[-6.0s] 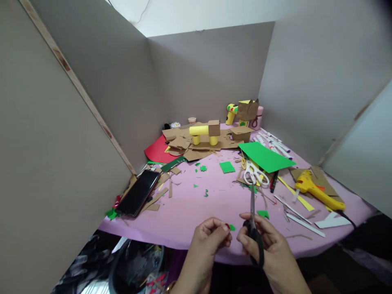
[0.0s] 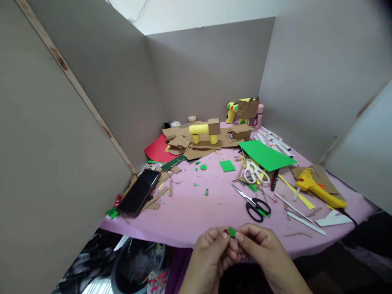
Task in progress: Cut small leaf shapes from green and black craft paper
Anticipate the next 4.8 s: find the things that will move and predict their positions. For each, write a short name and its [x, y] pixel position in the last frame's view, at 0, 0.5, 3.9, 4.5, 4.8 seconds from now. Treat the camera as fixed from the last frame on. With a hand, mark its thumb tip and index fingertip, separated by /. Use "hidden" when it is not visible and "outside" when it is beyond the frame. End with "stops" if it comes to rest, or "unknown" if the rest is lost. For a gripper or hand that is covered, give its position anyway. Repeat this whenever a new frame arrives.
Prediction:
green paper square: [227, 166] [227, 166] hidden [223, 161] [222, 183]
left hand: [235, 231]/[237, 242] [232, 232]/[232, 243] [208, 180]/[213, 179] [211, 173]/[211, 169] [217, 186]/[220, 194]

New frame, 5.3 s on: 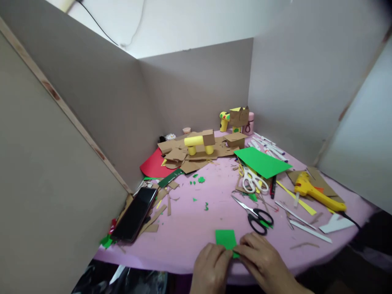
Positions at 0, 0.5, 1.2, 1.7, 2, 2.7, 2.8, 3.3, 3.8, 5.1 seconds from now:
green paper square: [226, 241] [227, 239] [224, 241] [234, 248] [239, 255] [240, 260] [239, 261] [242, 265] [243, 261] [239, 262]
left hand: [230, 259]/[234, 256] [217, 242]/[222, 249] [214, 244]/[218, 238] [228, 242]/[224, 244] [232, 247]/[231, 257] [232, 248]/[230, 261] [232, 249]/[229, 262] [238, 264]/[233, 249] [228, 252]/[224, 241] [236, 257]/[236, 268]
right hand: [241, 255]/[233, 256] [237, 242]/[238, 253] [234, 239]/[228, 236] [238, 244]/[242, 253] [243, 248]/[249, 265] [242, 256]/[246, 271] [243, 256]/[247, 272] [245, 261]/[240, 259] [245, 254]/[246, 263] [240, 257]/[243, 272]

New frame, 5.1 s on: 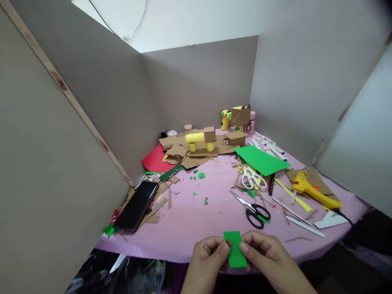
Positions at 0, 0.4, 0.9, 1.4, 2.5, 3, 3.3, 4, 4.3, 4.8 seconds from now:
green paper square: [235, 249] [236, 249] [236, 249] [236, 251] [236, 257] [236, 253] [235, 250] [233, 247] stops
left hand: [233, 244]/[232, 254] [229, 240]/[232, 251] [233, 261]/[241, 264] [233, 251]/[226, 260] [235, 251]/[232, 262] [240, 254]/[237, 268] [236, 252]/[236, 267] [228, 246]/[230, 255] [233, 249]/[232, 258] [229, 248]/[229, 262]
right hand: [237, 244]/[239, 258] [236, 243]/[242, 258] [236, 244]/[240, 258] [237, 248]/[238, 269] [237, 249]/[241, 266] [242, 248]/[240, 263] [240, 246]/[241, 261] [233, 247]/[245, 265] [236, 246]/[248, 265] [235, 246]/[245, 270]

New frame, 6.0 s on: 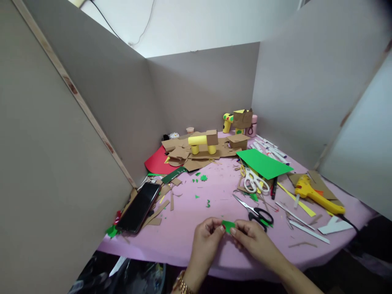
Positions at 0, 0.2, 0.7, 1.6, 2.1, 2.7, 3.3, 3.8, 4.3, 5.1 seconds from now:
green paper square: [228, 226] [229, 226] [231, 224] [229, 228] [228, 228] [229, 229] [231, 233] [236, 235] [243, 240] [240, 241]
left hand: [225, 226]/[227, 228] [224, 227]/[228, 229] [224, 232]/[231, 233] [225, 235]/[230, 240] [223, 231]/[226, 238] [224, 234]/[228, 226] [225, 234]/[230, 237] [229, 239]/[233, 251] [234, 246]/[238, 258] [231, 247]/[237, 256]
right hand: [230, 228]/[237, 244] [232, 228]/[230, 233] [240, 227]/[230, 228] [233, 228]/[232, 235] [232, 225]/[232, 231] [232, 226]/[231, 229] [233, 227]/[234, 235] [236, 235]/[236, 236] [238, 240]/[246, 254] [240, 237]/[248, 259]

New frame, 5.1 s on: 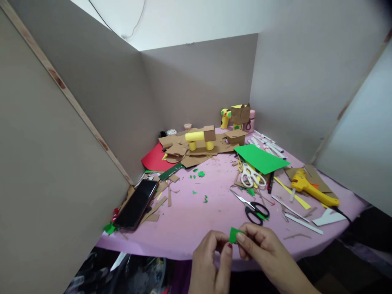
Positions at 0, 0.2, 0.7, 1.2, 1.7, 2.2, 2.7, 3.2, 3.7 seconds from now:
green paper square: [235, 235] [234, 236] [233, 245] [226, 237] [224, 243] [225, 249] [228, 250] [226, 245] [223, 245]
left hand: [226, 242]/[231, 250] [228, 242]/[231, 256] [232, 242]/[231, 259] [227, 237]/[229, 249] [228, 243]/[226, 252] [225, 234]/[223, 251] [226, 236]/[224, 258] [224, 233]/[222, 256] [233, 241]/[228, 264]
right hand: [235, 231]/[243, 252] [234, 233]/[241, 253] [229, 243]/[240, 259] [228, 241]/[231, 257] [228, 248]/[237, 265] [229, 251]/[235, 265] [228, 247]/[235, 264] [230, 245]/[235, 261] [232, 249]/[238, 264]

